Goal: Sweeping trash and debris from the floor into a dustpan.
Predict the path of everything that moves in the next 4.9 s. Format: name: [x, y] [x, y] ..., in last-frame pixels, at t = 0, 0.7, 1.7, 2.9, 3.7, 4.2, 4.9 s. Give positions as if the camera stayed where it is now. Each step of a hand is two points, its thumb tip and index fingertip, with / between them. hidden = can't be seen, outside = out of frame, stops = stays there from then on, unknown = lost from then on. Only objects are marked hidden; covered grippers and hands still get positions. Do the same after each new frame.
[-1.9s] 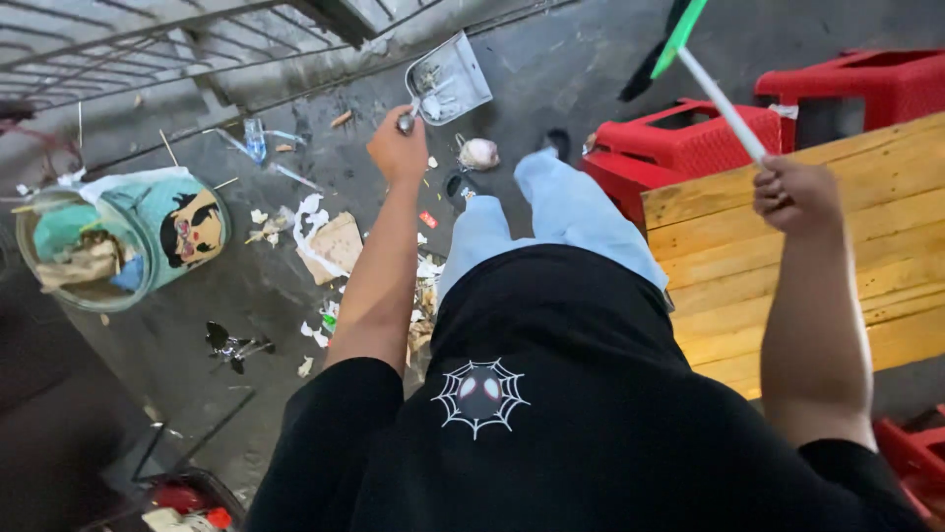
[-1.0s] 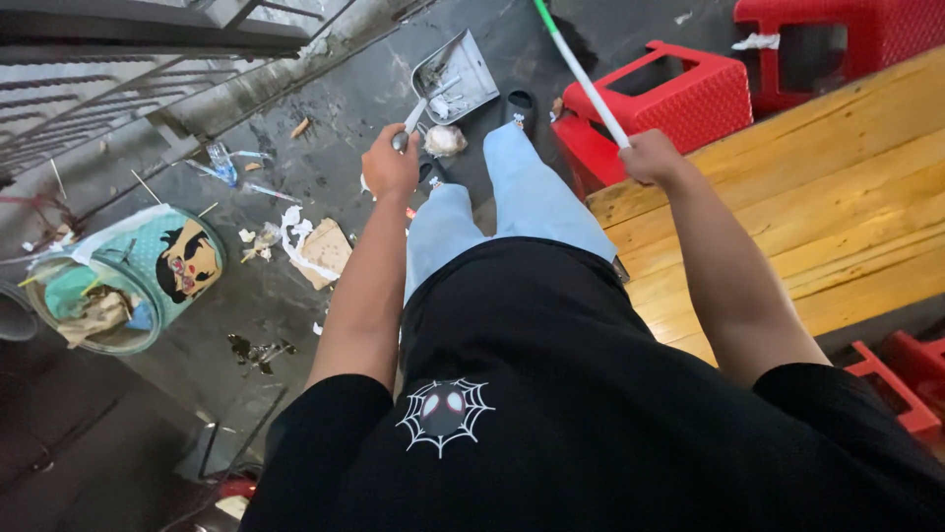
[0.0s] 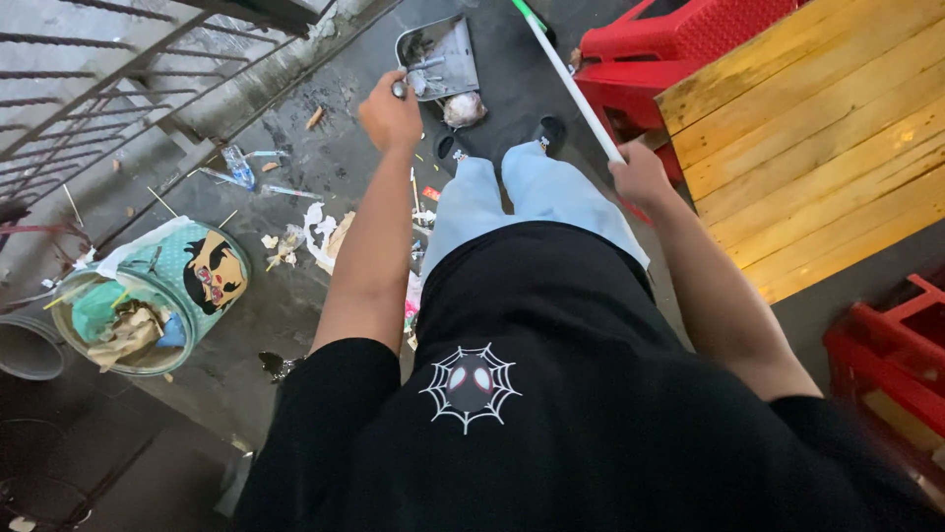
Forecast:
gray long-handled dustpan: [437, 61] [439, 60] [456, 34] outside outside outside outside
green broom with white handle: [530, 19] [492, 19] outside outside outside outside outside
small brown scrap: [574, 59] [472, 52] [425, 86] outside outside outside outside
left hand: [411, 89]/[401, 75] [406, 85]/[396, 71] [411, 50]/[404, 40] outside outside outside outside
right hand: [611, 165]/[615, 160] [617, 182]/[618, 176] [706, 129]/[698, 125] outside outside outside outside

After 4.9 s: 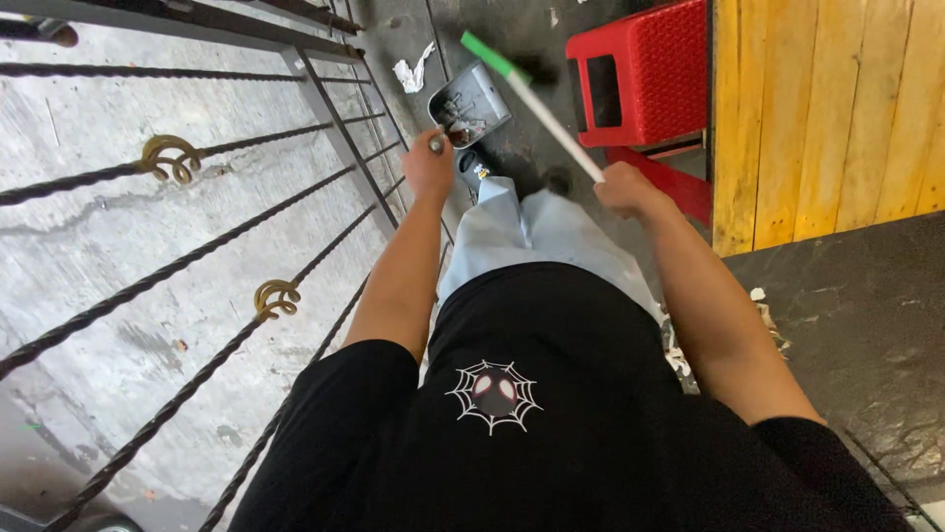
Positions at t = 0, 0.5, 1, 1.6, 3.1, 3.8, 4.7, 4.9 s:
gray long-handled dustpan: [470, 105] [477, 121] [496, 141] [601, 175] outside outside outside outside
green broom with white handle: [505, 69] [578, 65] [525, 172] [638, 243] [639, 514] [591, 524] [624, 513] [644, 512]
small brown scrap: [458, 136] [465, 150] [513, 167] [575, 188] outside hidden hidden hidden
left hand: [449, 138]/[440, 131] [441, 151]/[431, 146] [434, 175]/[428, 172] [508, 128]/[507, 122] outside outside outside outside
right hand: [601, 189]/[605, 192] [627, 203]/[631, 200] [657, 297]/[653, 292] [691, 420]/[691, 408] [581, 495]/[559, 491] [556, 502]/[542, 486] [556, 505]/[537, 497] [571, 509]/[551, 505]

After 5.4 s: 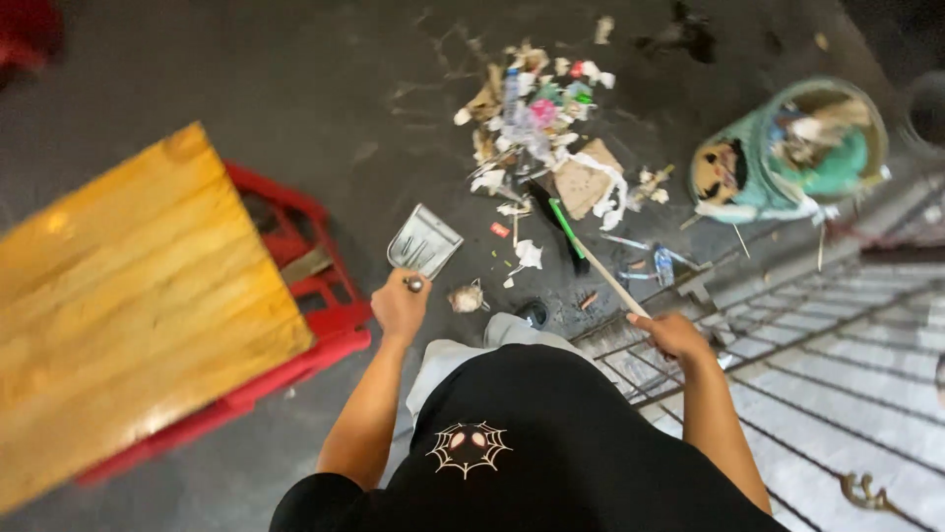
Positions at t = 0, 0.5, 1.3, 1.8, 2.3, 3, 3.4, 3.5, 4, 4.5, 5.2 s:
gray long-handled dustpan: [424, 242] [376, 409] [312, 488] outside outside outside outside outside outside outside outside
green broom with white handle: [570, 233] [448, 302] [300, 454] [261, 500] outside outside outside outside outside outside outside
crumpled white tissue: [343, 506] [343, 506] [343, 506] [343, 506] [343, 506] [343, 506] [404, 463] [417, 451] [412, 456] [422, 460] [431, 444]
left hand: [422, 278]/[411, 275] [360, 431]/[352, 437] outside outside outside [396, 528]/[411, 522] outside outside outside outside outside
right hand: [630, 319]/[652, 345] [567, 316]/[600, 312] [401, 384]/[411, 368] [314, 410]/[318, 385] [231, 475]/[239, 461] [205, 497]/[203, 490] [194, 490]/[192, 483] [173, 509]/[179, 503] [206, 491]/[206, 481] [129, 516]/[134, 516] [171, 494]/[186, 489]

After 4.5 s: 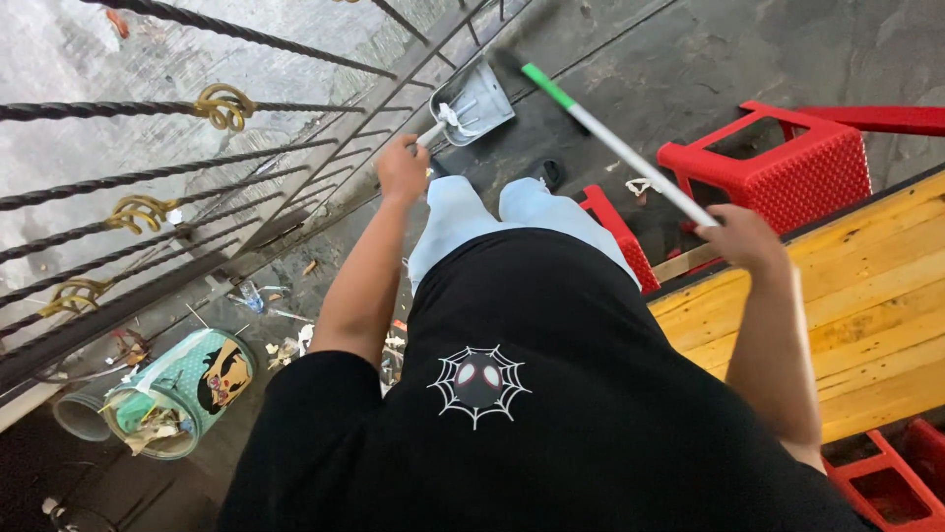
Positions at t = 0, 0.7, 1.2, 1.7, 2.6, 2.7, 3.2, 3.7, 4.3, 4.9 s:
gray long-handled dustpan: [472, 103] [472, 126] [480, 127] [496, 137] outside outside outside outside outside outside
green broom with white handle: [561, 98] [526, 148] [659, 64] [555, 132] outside [894, 2] outside outside outside outside
crumpled white tissue: [450, 115] [441, 137] [452, 121] [456, 132] outside outside outside outside outside outside
left hand: [420, 145]/[414, 138] [431, 164]/[424, 158] [433, 169]/[423, 158] [443, 151]/[435, 144] outside outside outside outside outside outside
right hand: [696, 229]/[703, 211] [653, 234]/[646, 224] [689, 219]/[700, 213] [669, 257]/[665, 249] [819, 179]/[798, 189] [818, 173]/[796, 181] outside/[935, 119] outside outside outside

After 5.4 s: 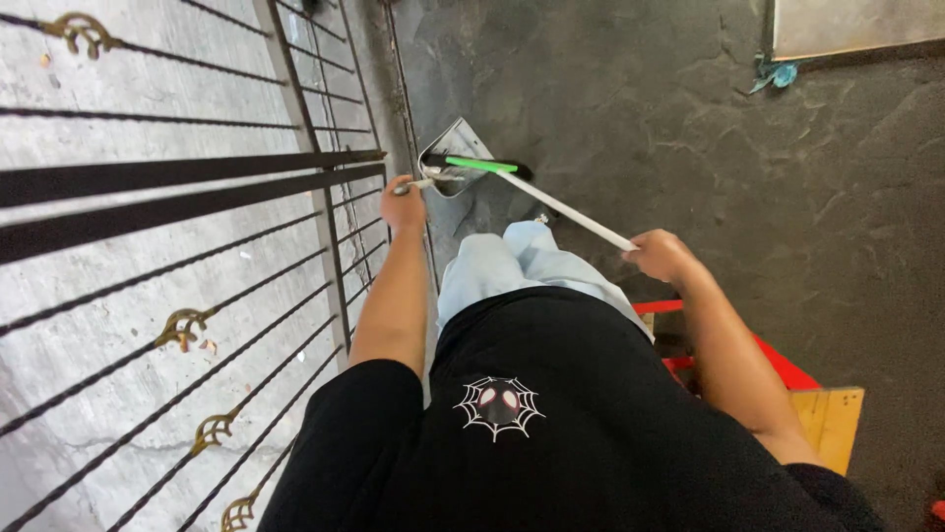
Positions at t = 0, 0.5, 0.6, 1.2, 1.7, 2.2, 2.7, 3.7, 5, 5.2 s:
gray long-handled dustpan: [456, 157] [465, 25] outside outside outside outside outside outside [785, 84] [817, 83]
green broom with white handle: [492, 167] outside outside outside outside outside outside [681, 104] [690, 172] [728, 146]
crumpled white tissue: [440, 168] [451, 39] outside outside outside outside outside outside [788, 66] [823, 61]
left hand: [412, 185]/[409, 177] [375, 71]/[371, 66] [376, 36]/[373, 28] outside outside outside outside outside [773, 42]/[770, 47] [813, 46]/[816, 51]
right hand: [627, 256]/[631, 250] [680, 142]/[685, 158] [684, 107]/[688, 125] outside outside outside outside [572, 191]/[570, 204] [572, 246]/[558, 248] [603, 259]/[592, 258]

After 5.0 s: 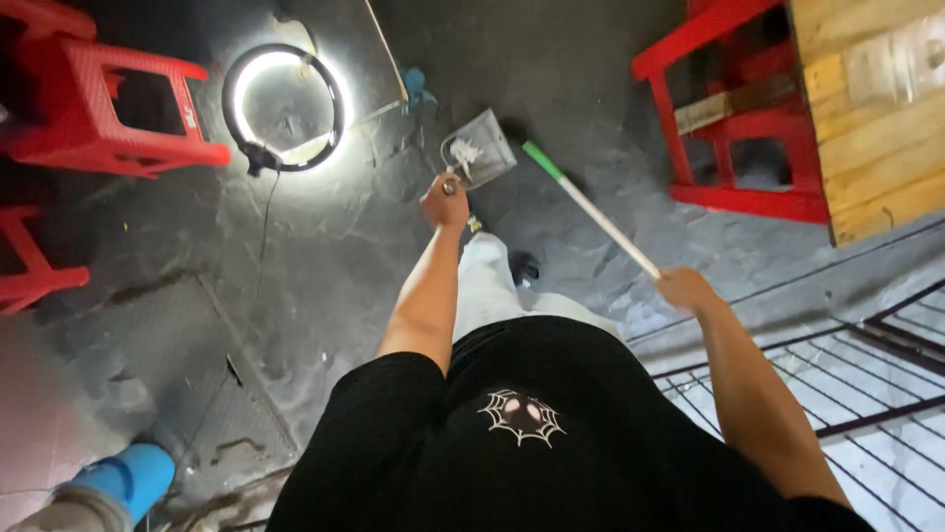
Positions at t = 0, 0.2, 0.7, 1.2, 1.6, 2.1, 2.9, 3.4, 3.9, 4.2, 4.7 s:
gray long-handled dustpan: [478, 149] [474, 128] [472, 105] [478, 93] [472, 150] [468, 182] [499, 89] outside outside outside outside
green broom with white handle: [554, 171] [531, 161] [578, 96] [572, 77] [574, 90] [504, 163] [582, 38] outside outside outside outside
crumpled white tissue: [465, 154] [458, 132] [458, 109] [465, 99] [461, 159] [461, 194] [488, 106] outside outside outside outside
left hand: [452, 177]/[456, 175] [450, 147]/[451, 141] [441, 127]/[438, 121] [453, 143]/[449, 139] [476, 179]/[471, 180] [469, 214]/[462, 213] [481, 128]/[476, 125] [483, 2]/outside outside outside outside
right hand: [655, 275]/[657, 280] [675, 266]/[671, 267] [633, 210]/[635, 214] [743, 121]/[743, 131] [735, 96]/[737, 106] [684, 149]/[690, 146] [705, 103]/[710, 102] [788, 13]/[798, 22] outside outside outside

